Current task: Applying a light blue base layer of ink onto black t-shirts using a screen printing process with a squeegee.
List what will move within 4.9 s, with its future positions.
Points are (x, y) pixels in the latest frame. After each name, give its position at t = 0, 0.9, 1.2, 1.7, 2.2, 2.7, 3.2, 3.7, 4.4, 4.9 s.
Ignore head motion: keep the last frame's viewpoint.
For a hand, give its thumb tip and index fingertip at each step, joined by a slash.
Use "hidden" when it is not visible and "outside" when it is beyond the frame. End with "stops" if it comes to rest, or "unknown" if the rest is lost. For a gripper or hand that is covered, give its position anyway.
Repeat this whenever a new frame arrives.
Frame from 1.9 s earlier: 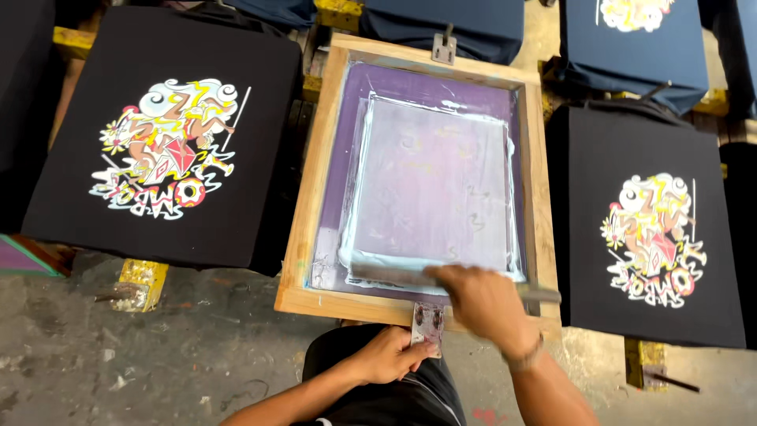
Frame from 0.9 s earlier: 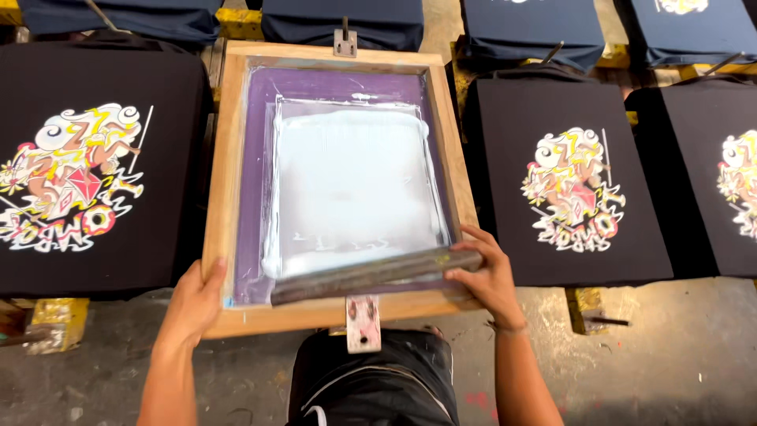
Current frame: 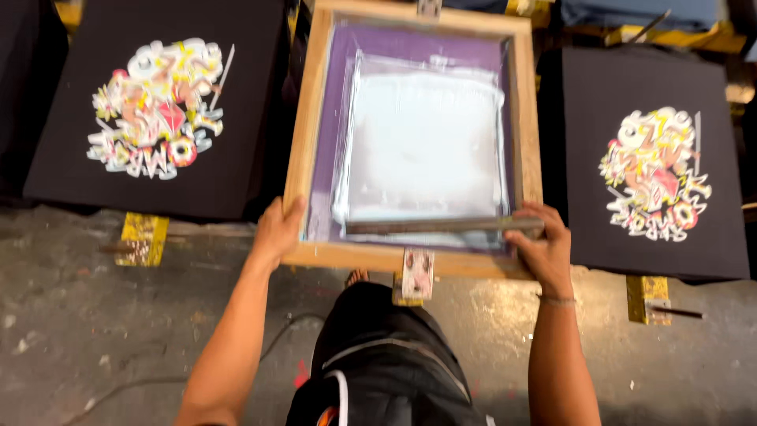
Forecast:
wooden screen printing frame with purple mesh: (419, 136) (416, 131) (416, 131) (416, 131) (416, 131) (416, 131) (414, 141) (407, 142) (467, 149) (466, 140)
long dark squeegee: (444, 225) (435, 216) (438, 56) (436, 97) (428, 234) (421, 230) (439, 184) (427, 241) (491, 259) (496, 234)
left hand: (301, 201)/(294, 217) (385, 227)/(370, 200) (388, 69)/(372, 48) (380, 103)/(366, 94) (356, 225)/(357, 214) (400, 288)/(377, 292) (423, 303)/(404, 330) (398, 303)/(375, 321) (330, 214)/(325, 225) (356, 204)/(345, 216)
right hand: (499, 237)/(515, 217) (480, 226)/(511, 198) (479, 80)/(513, 56) (481, 124)/(506, 110) (488, 241)/(501, 221) (456, 249)/(462, 228) (436, 186)/(411, 171) (431, 246)/(426, 235) (563, 281)/(580, 259) (554, 248)/(571, 228)

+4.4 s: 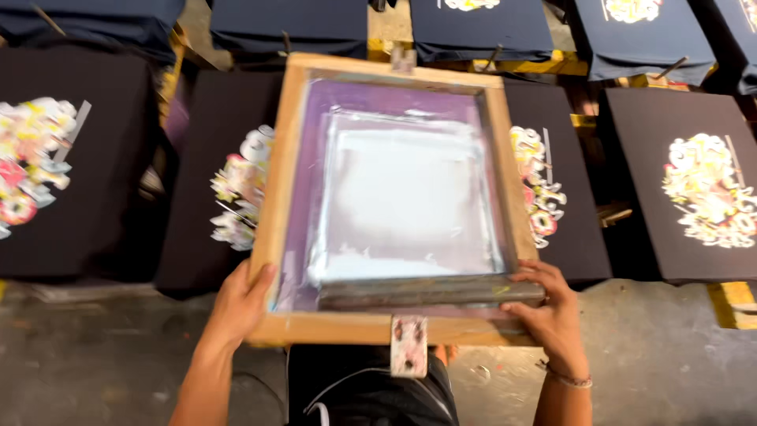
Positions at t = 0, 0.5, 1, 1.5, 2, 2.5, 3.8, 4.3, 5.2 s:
wooden screen printing frame with purple mesh: (397, 189) (399, 181) (398, 182) (397, 172) (402, 175) (400, 169) (400, 169) (395, 182) (387, 181)
long dark squeegee: (431, 291) (438, 265) (434, 268) (435, 264) (433, 262) (422, 182) (423, 257) (431, 277) (431, 272)
left hand: (269, 266)/(268, 278) (298, 253)/(290, 266) (299, 252)/(290, 263) (299, 249)/(293, 260) (303, 251)/(295, 257) (370, 190)/(359, 178) (361, 262)/(361, 251) (425, 338)/(411, 365) (289, 256)/(277, 259)
right hand: (497, 303)/(509, 280) (490, 272)/(502, 251) (485, 269)/(499, 247) (483, 264)/(496, 244) (478, 263)/(492, 244) (464, 193)/(483, 173) (472, 264)/(487, 252) (429, 277)/(400, 266) (491, 281)/(491, 259)

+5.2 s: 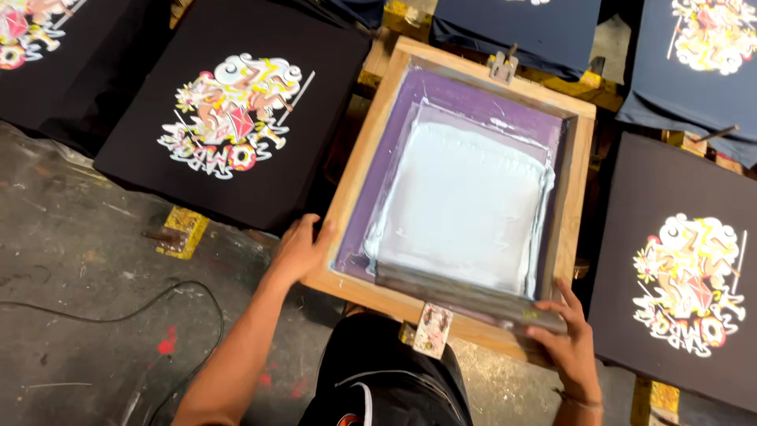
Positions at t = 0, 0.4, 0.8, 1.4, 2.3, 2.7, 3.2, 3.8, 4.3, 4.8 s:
wooden screen printing frame with purple mesh: (459, 189) (493, 210) (505, 212) (497, 203) (509, 178) (509, 178) (509, 178) (494, 186) (482, 188) (487, 199)
long dark squeegee: (468, 297) (505, 327) (507, 304) (494, 299) (530, 131) (531, 118) (483, 285) (505, 308) (501, 255) (489, 306)
left hand: (337, 230)/(324, 227) (348, 245)/(333, 263) (371, 234)/(354, 250) (371, 230)/(355, 238) (473, 131)/(468, 110) (479, 116)/(474, 92) (418, 267)/(420, 263) (465, 351)/(443, 378) (460, 348)/(432, 371) (362, 228)/(349, 232)
right hand: (529, 332)/(537, 309) (578, 360)/(590, 338) (572, 340)/(584, 324) (551, 324)/(571, 307) (564, 165)/(602, 154) (565, 152)/(601, 142) (529, 310)/(562, 315) (493, 304)/(472, 284) (495, 250)/(474, 237) (552, 338)/(573, 316)

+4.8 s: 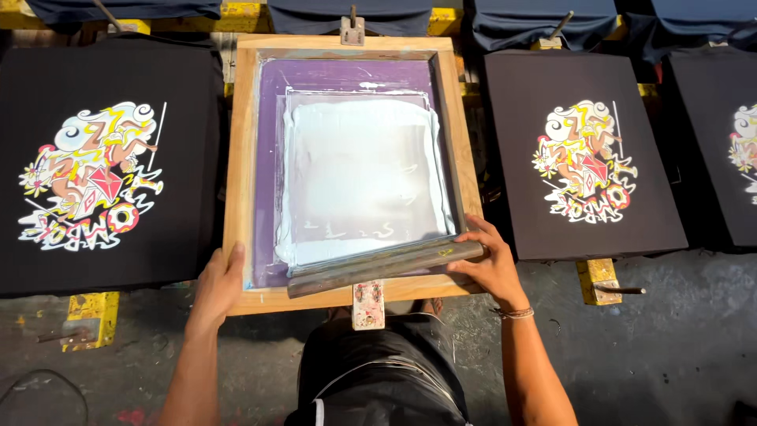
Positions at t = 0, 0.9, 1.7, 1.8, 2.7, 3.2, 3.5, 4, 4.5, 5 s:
wooden screen printing frame with purple mesh: (352, 168) (438, 155) (425, 147) (425, 147) (425, 147) (425, 147) (424, 148) (418, 150) (425, 155) (529, 149)
long dark squeegee: (386, 266) (483, 242) (457, 214) (453, 158) (446, 163) (448, 237) (472, 238) (448, 175) (455, 250) (550, 246)
left hand: (236, 246)/(234, 254) (343, 234)/(331, 249) (409, 231)/(396, 216) (401, 172)/(389, 154) (391, 167)/(383, 157) (439, 278)/(421, 279) (458, 296)/(443, 323) (454, 301)/(437, 328) (320, 234)/(312, 240) (404, 223)/(391, 226)
right hand: (448, 270)/(459, 242) (535, 240)/(546, 221) (504, 217)/(527, 191) (497, 165)/(523, 140) (493, 167)/(515, 148) (492, 242)/(497, 225) (465, 234)/(439, 231) (440, 175)/(418, 169) (528, 249)/(532, 229) (628, 250)/(634, 232)

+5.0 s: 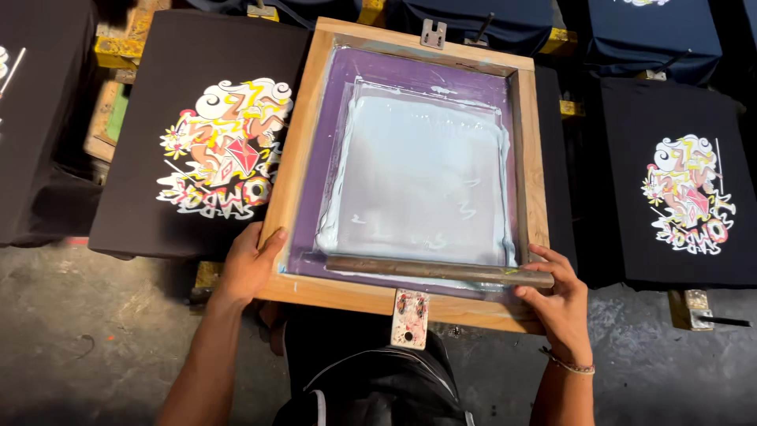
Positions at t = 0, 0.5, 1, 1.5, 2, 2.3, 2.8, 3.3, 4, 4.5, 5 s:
wooden screen printing frame with purple mesh: (416, 168) (407, 154) (401, 136) (403, 114) (403, 114) (403, 114) (391, 140) (389, 152) (364, 161) (416, 151) (419, 143)
long dark squeegee: (438, 272) (432, 242) (428, 236) (416, 81) (415, 85) (417, 240) (412, 224) (414, 122) (394, 246) (449, 237) (450, 232)
left hand: (283, 231)/(278, 232) (301, 219)/(291, 225) (316, 234)/(290, 211) (367, 95)/(356, 75) (366, 102)/(353, 85) (350, 236)/(348, 228) (409, 306)/(388, 320) (413, 312)/(395, 338) (250, 225)/(250, 240) (296, 214)/(287, 236) (316, 218)/(310, 232)
right hand: (509, 287)/(522, 268) (493, 244)/(503, 228) (479, 244)/(498, 223) (455, 101)/(481, 76) (457, 114)/(483, 92) (469, 242)/(488, 231) (408, 232)/(387, 224) (410, 128)/(391, 119) (457, 251)/(467, 231) (512, 254)/(522, 237) (506, 242)/(519, 223)

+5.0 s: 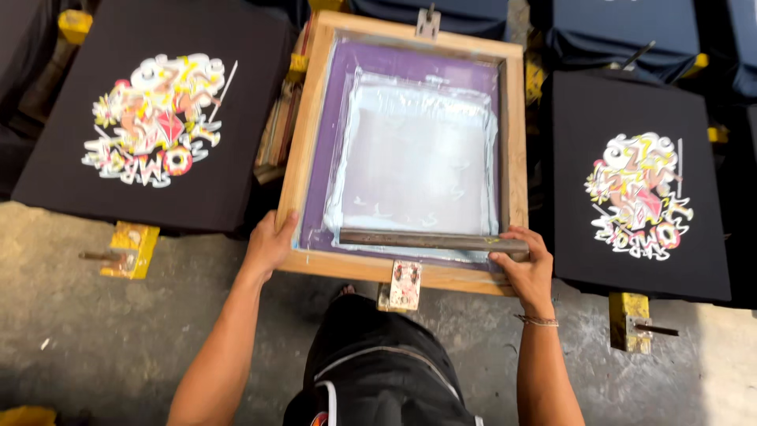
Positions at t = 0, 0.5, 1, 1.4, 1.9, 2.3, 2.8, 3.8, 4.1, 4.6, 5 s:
wooden screen printing frame with purple mesh: (408, 148) (410, 149) (409, 149) (409, 149) (409, 149) (409, 149) (411, 156) (395, 177) (475, 164) (454, 157) (454, 161)
long dark squeegee: (433, 241) (429, 245) (433, 115) (422, 172) (423, 196) (409, 241) (428, 205) (437, 269) (526, 276) (494, 249) (496, 247)
left hand: (295, 216)/(290, 229) (295, 217)/(285, 220) (381, 120)/(368, 111) (374, 158)/(358, 151) (358, 193)/(353, 180) (380, 284)/(361, 282) (410, 310)/(388, 338) (286, 223)/(286, 231) (359, 225)/(355, 235) (362, 214)/(351, 225) (360, 206)/(351, 220)
right hand: (489, 257)/(506, 238) (478, 257)/(495, 239) (474, 140)/(500, 122) (471, 178)/(495, 158) (475, 221)/(490, 201) (453, 251)/(465, 237) (420, 197)/(392, 186) (509, 278)/(518, 256) (594, 304)/(603, 283) (550, 257)/(562, 242) (549, 257)/(561, 240)

